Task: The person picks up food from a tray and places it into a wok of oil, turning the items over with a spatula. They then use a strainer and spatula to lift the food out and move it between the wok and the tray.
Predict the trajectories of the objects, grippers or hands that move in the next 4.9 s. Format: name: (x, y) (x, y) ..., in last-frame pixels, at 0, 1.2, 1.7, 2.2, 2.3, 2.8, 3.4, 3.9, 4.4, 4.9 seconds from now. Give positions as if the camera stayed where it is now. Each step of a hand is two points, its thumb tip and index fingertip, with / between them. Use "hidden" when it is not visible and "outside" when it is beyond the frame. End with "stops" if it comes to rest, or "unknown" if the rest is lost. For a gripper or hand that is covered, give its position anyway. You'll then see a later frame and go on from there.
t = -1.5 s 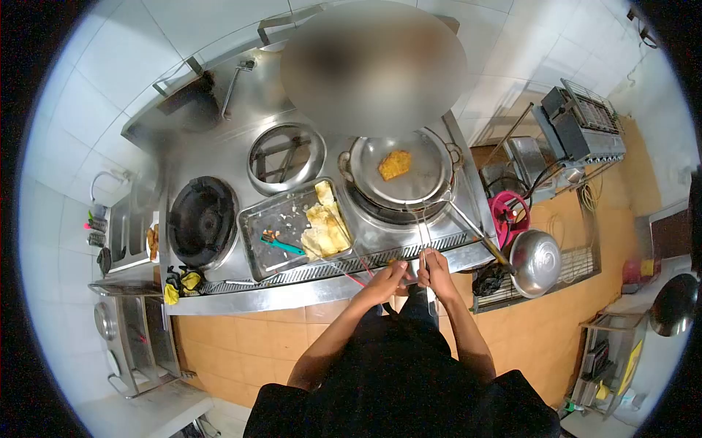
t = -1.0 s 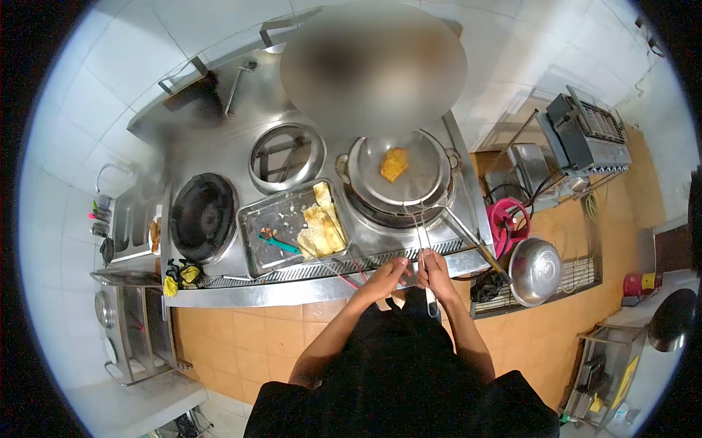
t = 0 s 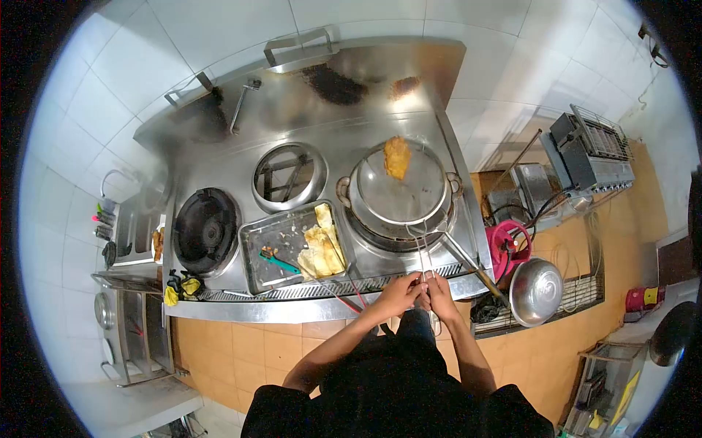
round wire mesh strainer: (403, 188) (392, 205) (400, 196) (395, 196) (403, 194) (408, 190) (413, 186) stops
golden fried food piece: (396, 158) (393, 212) (393, 203) (369, 200) (380, 195) (396, 188) (421, 171) (416, 177) (426, 179) (411, 179)
left hand: (425, 283)/(423, 275) (414, 294)/(413, 292) (418, 284)/(411, 275) (409, 273)/(410, 276) (416, 272)/(413, 277) (428, 266)/(424, 265) (446, 262)/(442, 257) (447, 261)/(444, 256) (439, 262)/(437, 258) (429, 265)/(429, 261)
right hand: (428, 271)/(423, 284) (418, 282)/(412, 294) (414, 273)/(405, 281) (409, 276)/(399, 279) (413, 273)/(402, 277) (426, 264)/(416, 264) (440, 261)/(430, 263) (442, 261)/(432, 263) (436, 261)/(426, 263) (426, 267)/(416, 269)

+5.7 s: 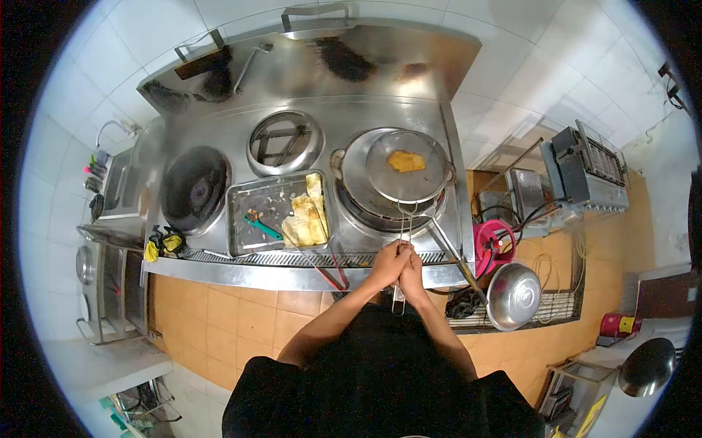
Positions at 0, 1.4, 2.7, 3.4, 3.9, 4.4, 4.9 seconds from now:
round wire mesh strainer: (408, 170) (395, 170) (397, 161) (406, 157) (406, 159) (389, 165) (395, 158)
golden fried food piece: (406, 161) (399, 164) (392, 151) (405, 147) (401, 151) (394, 158) (401, 149)
right hand: (402, 244)/(392, 248) (415, 247)/(405, 248) (407, 238)/(399, 237) stops

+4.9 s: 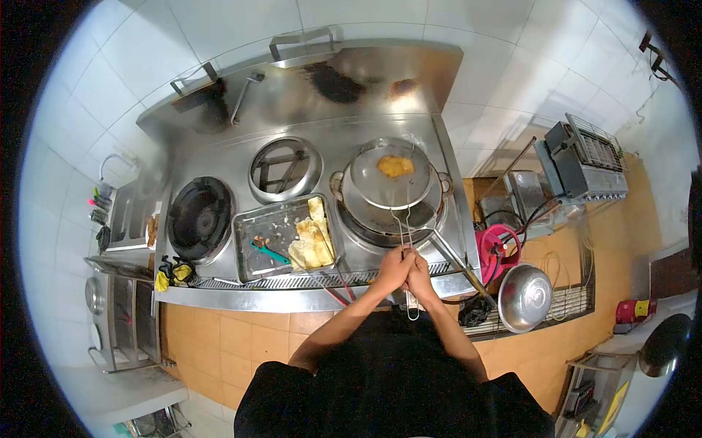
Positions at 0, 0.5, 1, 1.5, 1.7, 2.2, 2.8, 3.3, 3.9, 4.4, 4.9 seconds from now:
round wire mesh strainer: (391, 175) (392, 186) (392, 187) (389, 187) (391, 174) (389, 186) (388, 186) (383, 190) (384, 189) (385, 186) (388, 195)
golden fried food piece: (396, 166) (395, 178) (394, 178) (399, 177) (404, 158) (397, 168) (397, 134) (389, 175) (387, 170) (391, 141) (392, 175)
left hand: (411, 250)/(410, 248) (412, 256)/(411, 254) (413, 253)/(411, 258) (411, 258)/(410, 259) (413, 253)/(412, 252) (411, 257)/(411, 256) (411, 254)/(409, 252) (410, 255)/(408, 255) (410, 255)/(409, 254) (409, 256)/(408, 252) (412, 269)/(409, 267)
right hand: (407, 251)/(399, 250) (408, 258)/(399, 258) (408, 256)/(399, 256) (407, 259)/(398, 260) (410, 256)/(400, 255) (407, 260)/(399, 259) (408, 254)/(397, 259) (407, 254)/(397, 259) (407, 255)/(397, 261) (405, 257)/(396, 259) (407, 271)/(399, 266)

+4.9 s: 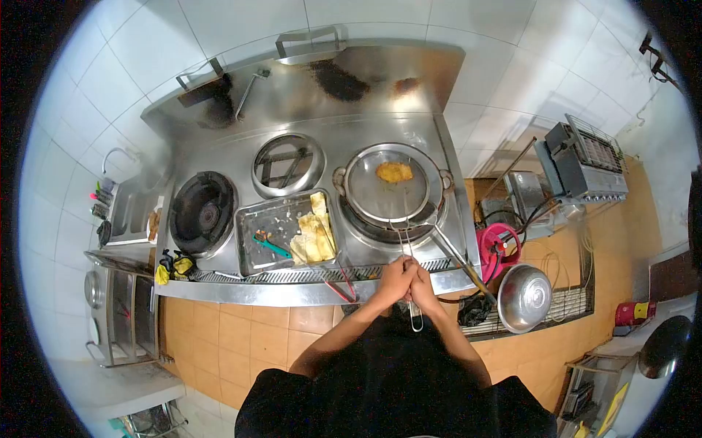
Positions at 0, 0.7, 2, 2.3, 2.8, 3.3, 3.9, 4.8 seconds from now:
round wire mesh strainer: (391, 188) (386, 173) (368, 164) (362, 164) (358, 158) (369, 162) (350, 157) (306, 172)
golden fried food piece: (394, 172) (390, 139) (396, 128) stops
long-handled metal spatula: (450, 246) (450, 246) (450, 246) (448, 242) (445, 246) (451, 238) (441, 228) (453, 243)
left hand: (413, 262)/(410, 261) (409, 241)/(408, 237) (349, 262)/(354, 269) (338, 258)/(339, 271) (345, 252)/(345, 265) (357, 253)/(357, 264) (345, 248)/(346, 258) (297, 269)/(298, 275)
right hand: (408, 264)/(400, 259) (405, 240)/(397, 246) (371, 256)/(370, 256) (443, 259)/(449, 249) (462, 269)/(471, 261) (471, 265)/(476, 264) (455, 257)/(462, 258) (460, 270)/(471, 262)

